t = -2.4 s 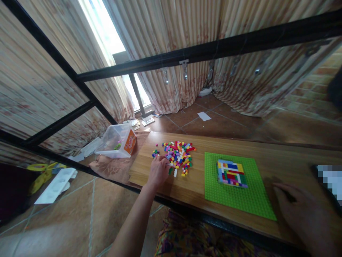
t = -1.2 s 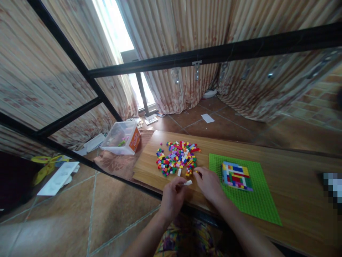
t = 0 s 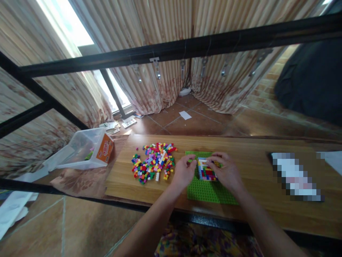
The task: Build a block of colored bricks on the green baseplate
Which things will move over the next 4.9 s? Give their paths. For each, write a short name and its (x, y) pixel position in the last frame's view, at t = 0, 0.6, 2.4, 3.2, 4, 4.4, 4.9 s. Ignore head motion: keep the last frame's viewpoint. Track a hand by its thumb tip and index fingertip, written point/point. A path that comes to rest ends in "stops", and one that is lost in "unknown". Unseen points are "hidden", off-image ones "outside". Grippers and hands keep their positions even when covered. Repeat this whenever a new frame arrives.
light blue brick: hidden hidden hidden (160, 165) (217, 173) (212, 159) (213, 159)
left hand: (195, 161)/(196, 157) (199, 159)/(202, 158) (153, 180)/(155, 175) (160, 168)/(162, 165) (204, 180)/(208, 169) (191, 173)/(195, 166) (211, 157)/(212, 165)
right hand: (208, 160)/(206, 161) (207, 159)/(207, 158) (221, 160)/(216, 159) (219, 159)/(216, 159) (221, 176)/(217, 172) (215, 160)/(213, 158) (216, 161)/(211, 159)

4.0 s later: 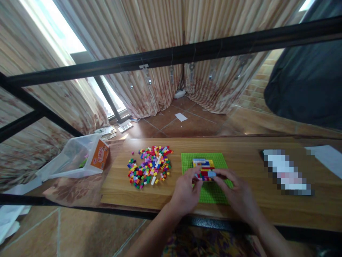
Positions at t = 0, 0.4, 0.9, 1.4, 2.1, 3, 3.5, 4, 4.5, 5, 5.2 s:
light blue brick: (212, 174) (207, 160) (208, 159) (208, 161) (204, 161) stops
long red brick: hidden hidden hidden hidden hidden (164, 158) (208, 159) (212, 163) stops
left hand: (199, 182)/(203, 170) (187, 175)/(190, 168) (206, 158)/(207, 166) (205, 159)/(206, 164) (177, 185)/(181, 181) (171, 187)/(175, 186) stops
right hand: (215, 176)/(212, 172) (210, 161)/(208, 159) (210, 162)/(206, 160) (209, 162)/(205, 161) (211, 161)/(209, 160) (170, 157)/(170, 158) (214, 165)/(213, 160) (216, 166)/(215, 163) (215, 168)/(214, 165) (214, 167)/(213, 165) (214, 164)/(213, 165)

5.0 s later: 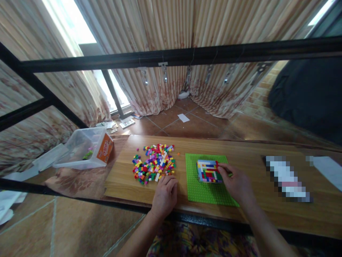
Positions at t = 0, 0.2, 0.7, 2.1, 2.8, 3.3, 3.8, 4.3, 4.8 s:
small white brick: hidden hidden hidden hidden (176, 166) (203, 185) (206, 191) (216, 167) hidden
small yellow and pink brick piece: hidden hidden hidden hidden (172, 169) (197, 183) (201, 191) (177, 179) (178, 180)
left hand: (176, 184)/(180, 184) (176, 184)/(180, 184) (176, 184)/(180, 185) (161, 169)/(163, 165) (174, 169)/(172, 173) (201, 187)/(198, 185) (204, 190)/(199, 191) (179, 181)/(179, 182) (179, 182)/(179, 184)
right hand: (219, 168)/(217, 167) (219, 166)/(217, 167) (216, 165)/(213, 161) (243, 184)/(240, 180) (238, 181)/(235, 178) (201, 189)/(196, 185) (207, 193)/(200, 190) (218, 169)/(216, 168) (216, 167)/(214, 168)

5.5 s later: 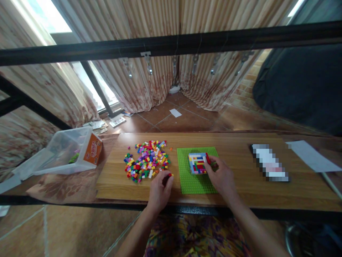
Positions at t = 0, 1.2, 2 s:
right hand: (206, 163)/(208, 158) (207, 161)/(205, 157) (204, 156)/(204, 156)

